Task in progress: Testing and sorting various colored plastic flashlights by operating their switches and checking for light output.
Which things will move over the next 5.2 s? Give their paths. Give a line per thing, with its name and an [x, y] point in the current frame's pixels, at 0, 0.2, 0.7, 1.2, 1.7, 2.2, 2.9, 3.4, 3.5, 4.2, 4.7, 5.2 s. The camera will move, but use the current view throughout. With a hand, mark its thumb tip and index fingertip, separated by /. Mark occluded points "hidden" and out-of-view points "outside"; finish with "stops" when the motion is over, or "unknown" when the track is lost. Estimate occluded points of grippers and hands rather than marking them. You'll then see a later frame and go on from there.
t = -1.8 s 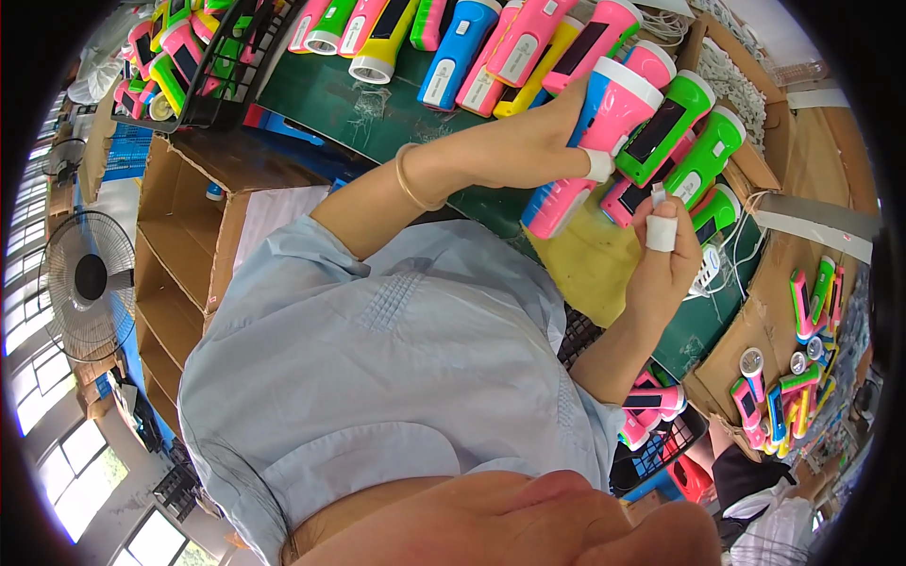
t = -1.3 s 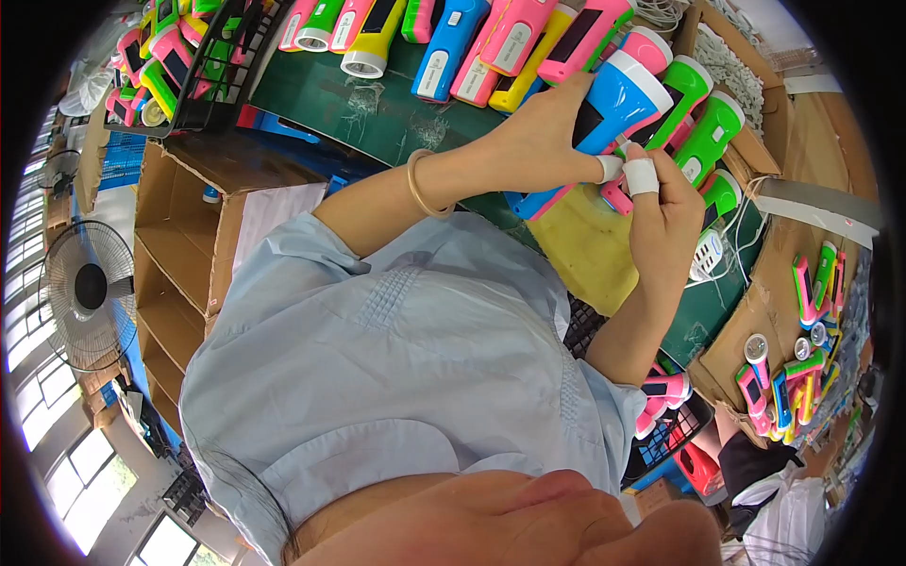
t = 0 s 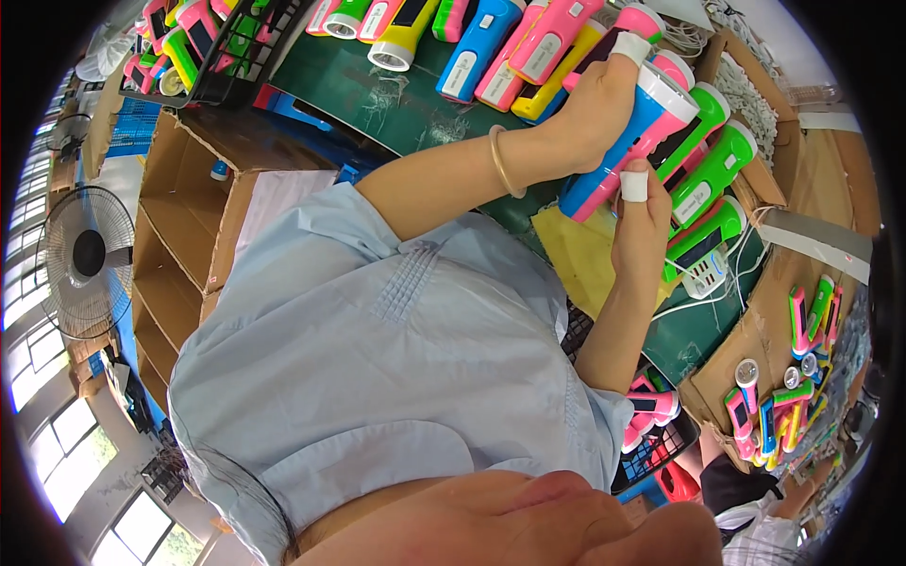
pink and blue flashlight: [628, 141] [659, 164] [766, 338] [759, 352] stops
pink and green flashlight: hidden hidden hidden outside [648, 142] [587, 183] [613, 202] [593, 217] [592, 218] [613, 170] [647, 60] [625, 140]
white charging cable: [679, 307] [679, 307] [679, 307] [732, 249] [775, 187] [680, 187] [692, 144] [653, 145] [648, 146] [650, 229] [680, 202] [632, 187]
left hand: [627, 50]/[645, 105] [641, 39]/[668, 91] outside outside [587, 157]/[626, 81] [627, 178]/[630, 178] [638, 235]/[634, 186] [605, 253]/[617, 204] [601, 244]/[616, 185] [654, 144]/[654, 154] [684, 65]/[641, 7] [668, 116]/[658, 121]
right hand: [626, 159]/[607, 157] [671, 198]/[643, 179] [762, 343]/[766, 352] [750, 219]/[726, 176] [701, 175]/[736, 167] [654, 193]/[669, 169] [685, 156]/[675, 155] [649, 169]/[648, 176] [643, 168]/[644, 177] [652, 235]/[648, 213] [679, 208]/[682, 191] [631, 188]/[637, 181]

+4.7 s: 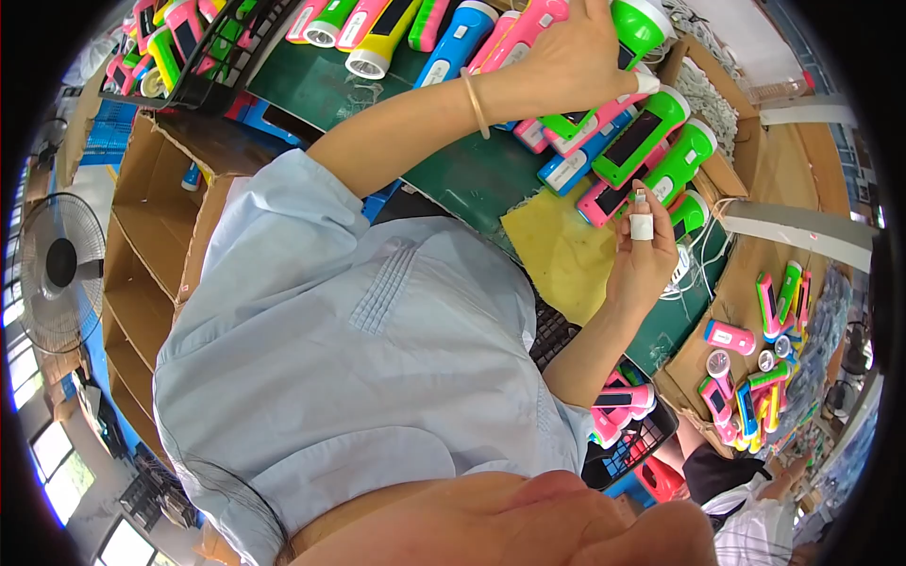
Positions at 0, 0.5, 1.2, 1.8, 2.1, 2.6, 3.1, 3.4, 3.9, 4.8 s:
pink and green flashlight: [606, 68] [579, 140] [558, 165] [566, 142] [566, 162] [586, 170] [587, 161] [563, 122] [605, 145] [572, 272]
white charging cable: [640, 198] [579, 179] [552, 250] [611, 208] [590, 215] [620, 183] [621, 168] [635, 212] [651, 295] [623, 275]
left hand: [641, 70]/[603, 18] [626, 118]/[616, 124] [582, 90]/[600, 137] [589, 87]/[633, 123] [594, 126]/[628, 150] [604, 203]/[621, 122] [599, 193]/[592, 106] [609, 120]/[603, 98] [611, 74]/[598, 111] [550, 324]/[554, 285]
right hand: [638, 204]/[641, 189] [591, 186]/[597, 180] [532, 273]/[535, 260] [611, 215]/[591, 201] [589, 223]/[576, 227] [624, 192]/[613, 208] [608, 176]/[610, 186] [657, 223]/[663, 192] [596, 161]/[576, 151] [604, 249]/[620, 225]

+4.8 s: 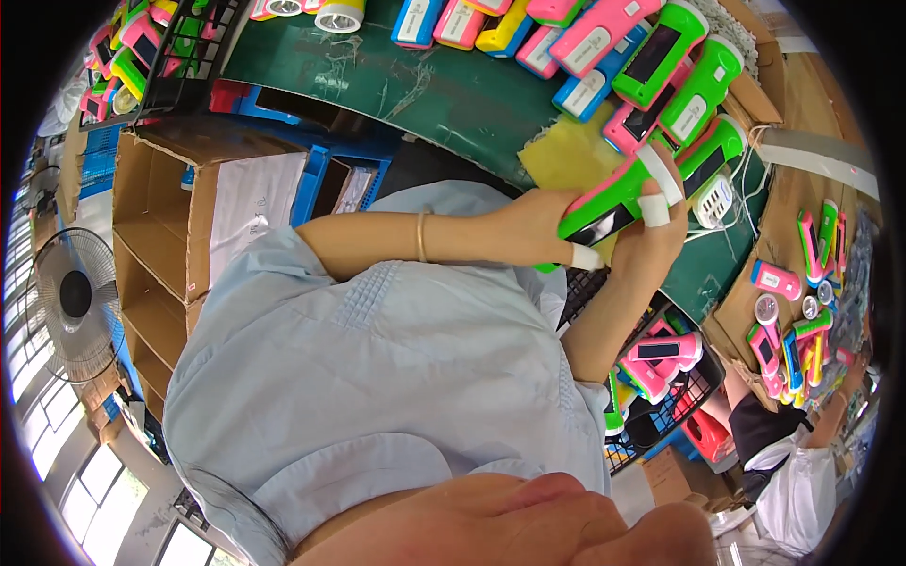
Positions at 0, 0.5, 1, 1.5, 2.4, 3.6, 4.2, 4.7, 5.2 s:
pink and green flashlight: [612, 205] [578, 223] [765, 239] [801, 193] [801, 193] [801, 193] [801, 193] [801, 193] hidden
blue and pink flashlight: hidden hidden hidden outside [642, 81] outside [595, 17] [588, 31] [533, 40]
white charging cable: [671, 205] [654, 196] [687, 242] [763, 271] hidden [667, 109] [587, 115] [671, 174] [599, 100]
left hand: [593, 267]/[592, 223] [546, 263]/[544, 237] [592, 197]/[608, 193] outside [572, 131]/[640, 60] outside outside outside/[617, 17] [584, 20]/outside
right hand: [646, 177]/[659, 150] [603, 188]/[621, 192] [784, 252]/[766, 218] [777, 248]/[782, 238] [686, 82]/[707, 60] [668, 124]/[669, 108] [562, 156]/[578, 119] [544, 99]/[602, 86] [612, 116]/[601, 124]

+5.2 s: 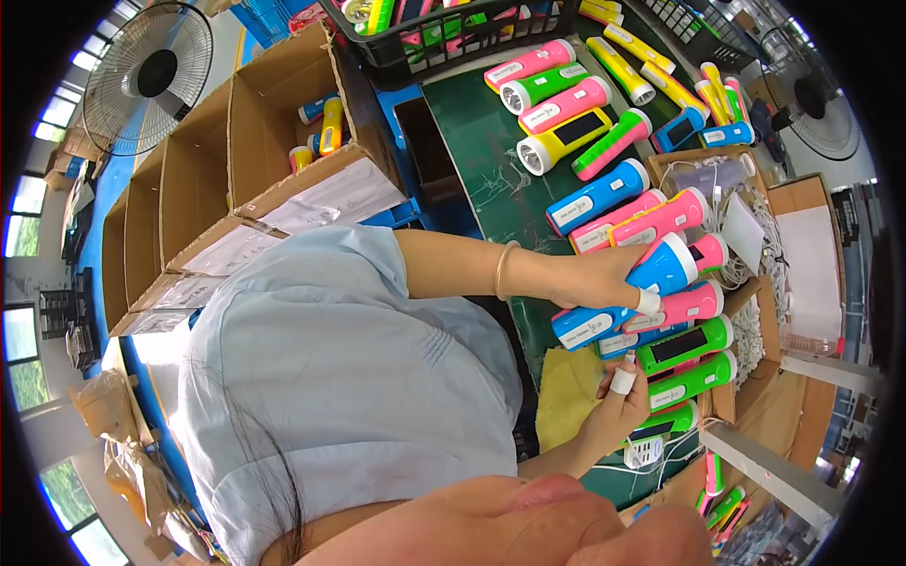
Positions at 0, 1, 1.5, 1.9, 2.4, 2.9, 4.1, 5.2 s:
blue and pink flashlight: [626, 294] [686, 128] hidden hidden hidden hidden hidden hidden
yellow and green flashlight: [620, 71] [620, 71] [620, 71] [620, 71] [645, 87] [645, 343] [595, 373] [558, 387]
white charging cable: [628, 359] [699, 424] [668, 418] [668, 404] [648, 403] hidden [631, 399] hidden
left hand: [663, 311]/[665, 270] [699, 168]/[701, 103] outside [635, 55]/[651, 54] [603, 60]/[623, 56] [613, 332]/[625, 301] [633, 376]/[622, 380] [567, 413]/[587, 393]
right hand: [625, 366]/[615, 365] [691, 426]/[687, 420] [672, 419]/[651, 420] [665, 413]/[672, 402] [641, 415]/[652, 392] [668, 375]/[698, 360] [651, 403]/[638, 380] [617, 370]/[614, 359]

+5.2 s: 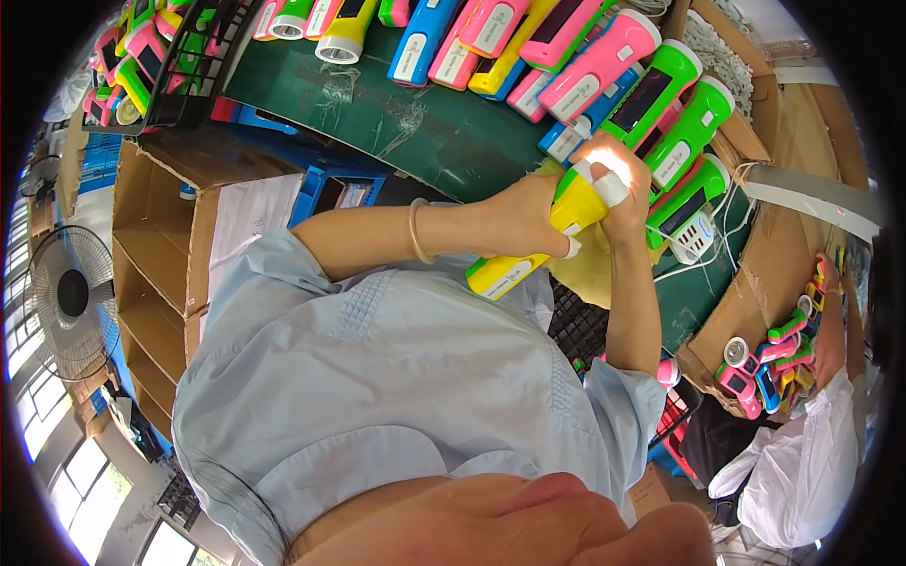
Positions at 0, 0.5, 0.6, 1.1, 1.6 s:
yellow and green flashlight: [545, 231] [543, 215] [542, 214] [537, 221] [566, 171]
white charging cable: hidden [600, 130] [597, 130] [591, 133] [622, 184]
left hand: [571, 253]/[581, 217] [560, 236]/[569, 193] [550, 232]/[558, 187] [548, 241]/[556, 194] [616, 158]/[620, 161]
right hand: [589, 172]/[580, 162] [586, 168]/[587, 163] [593, 161]/[596, 159] [588, 173]/[588, 166] [633, 188]/[628, 172]

